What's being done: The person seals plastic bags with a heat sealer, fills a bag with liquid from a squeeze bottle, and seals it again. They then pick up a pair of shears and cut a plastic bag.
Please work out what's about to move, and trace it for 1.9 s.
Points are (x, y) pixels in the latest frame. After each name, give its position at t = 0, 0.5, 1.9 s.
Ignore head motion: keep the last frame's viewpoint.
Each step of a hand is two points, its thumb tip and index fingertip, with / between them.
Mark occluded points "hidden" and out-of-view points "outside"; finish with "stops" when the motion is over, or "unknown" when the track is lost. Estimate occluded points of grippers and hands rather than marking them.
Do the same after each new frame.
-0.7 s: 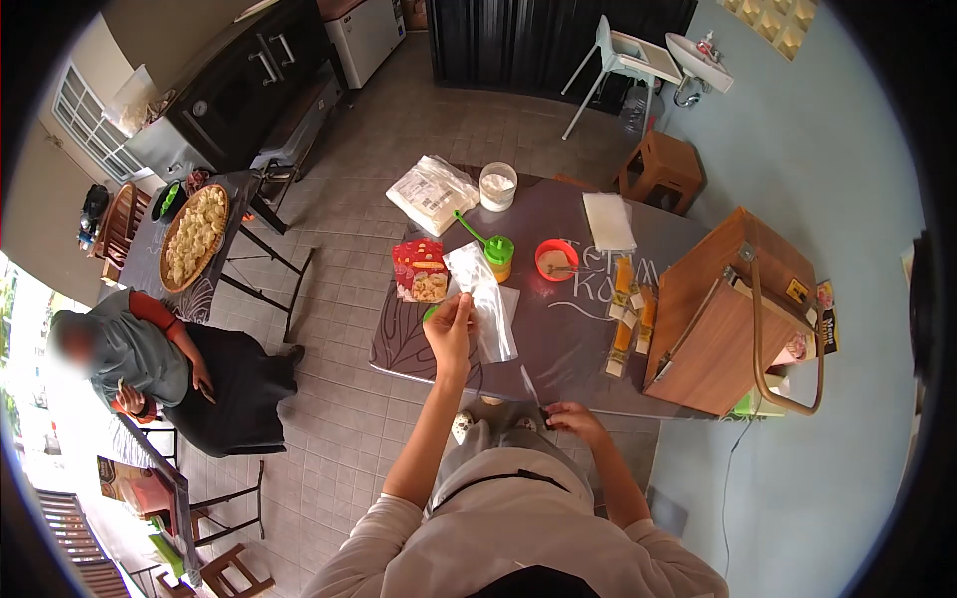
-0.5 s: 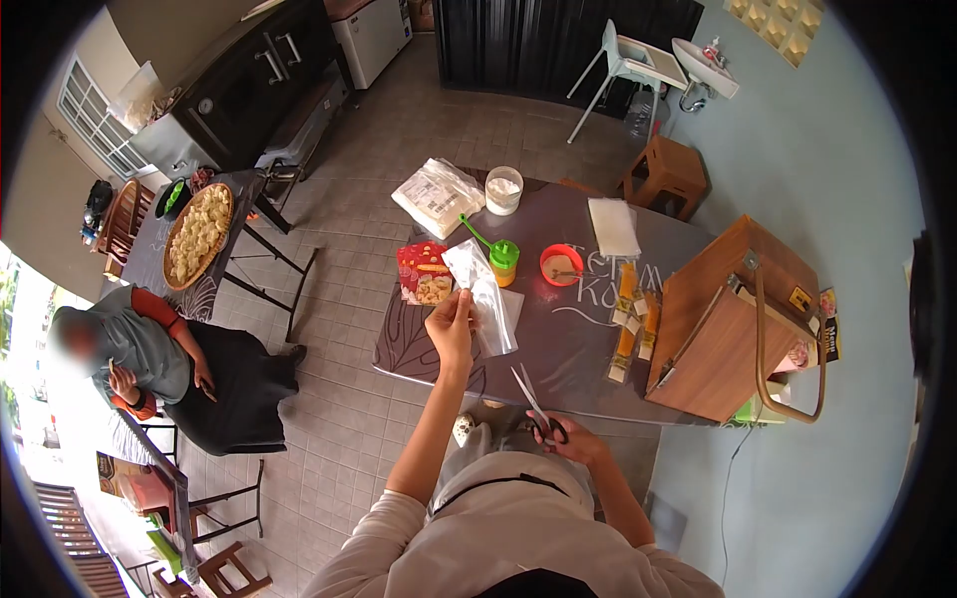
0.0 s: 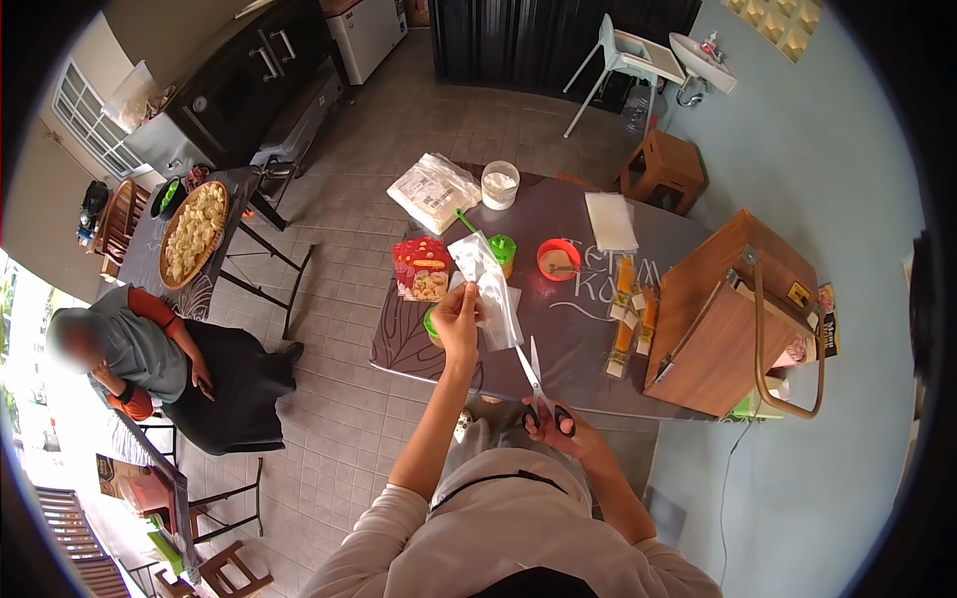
right hand: (570, 424)/(526, 400) (531, 413)/(517, 391) (572, 427)/(520, 399)

